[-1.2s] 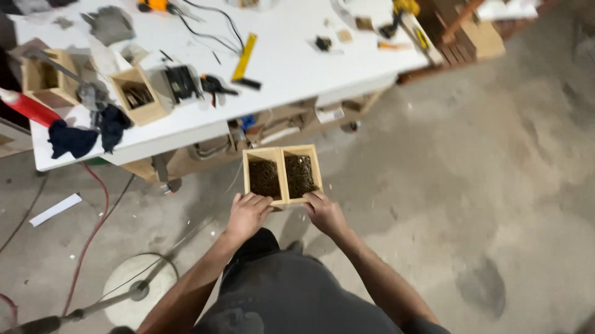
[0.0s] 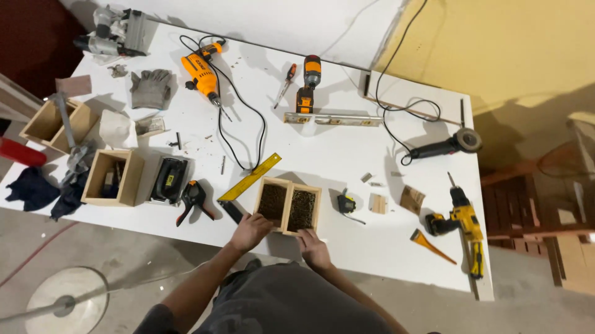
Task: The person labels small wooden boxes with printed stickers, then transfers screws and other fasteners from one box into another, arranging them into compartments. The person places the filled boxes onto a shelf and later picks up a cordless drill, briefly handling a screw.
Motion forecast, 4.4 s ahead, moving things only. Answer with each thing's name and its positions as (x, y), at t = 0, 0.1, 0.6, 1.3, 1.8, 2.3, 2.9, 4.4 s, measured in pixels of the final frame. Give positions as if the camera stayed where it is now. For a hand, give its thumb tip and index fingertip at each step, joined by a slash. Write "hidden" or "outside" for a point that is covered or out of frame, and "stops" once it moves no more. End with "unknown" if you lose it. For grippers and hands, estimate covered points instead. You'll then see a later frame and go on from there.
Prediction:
yellow and black cordless drill: (461, 218) (461, 218) (461, 218) (461, 218) (461, 218) (460, 211) (285, 220) outside
left hand: (272, 230)/(272, 227) (272, 226)/(272, 223) (261, 220)/(262, 211) (149, 207)/(135, 212) (170, 218)/(164, 221) (247, 241)/(242, 241) (251, 254)/(255, 220) outside
right hand: (296, 237)/(297, 231) (298, 234)/(297, 226) (303, 233)/(300, 226) (213, 221)/(217, 219) (357, 236)/(363, 238) (453, 214)/(470, 214) (272, 232)/(278, 222) (44, 163)/(42, 161)

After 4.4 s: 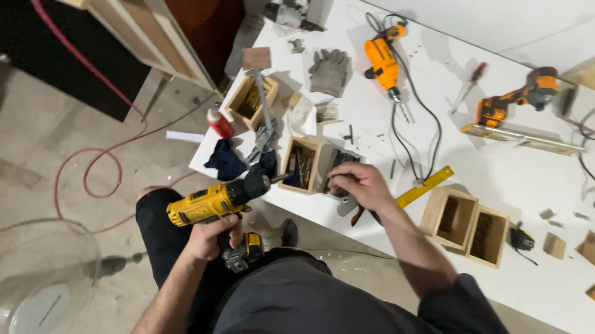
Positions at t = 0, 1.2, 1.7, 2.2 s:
yellow and black cordless drill: (216, 208) (171, 88) (190, 94) (186, 65)
left hand: (238, 216)/(235, 236) (169, 103)/(152, 102) (176, 105)/(166, 103) (193, 81)/(181, 91)
right hand: (333, 179)/(328, 175) (194, 109)/(199, 117) (195, 126)/(212, 122) (210, 79)/(233, 73)

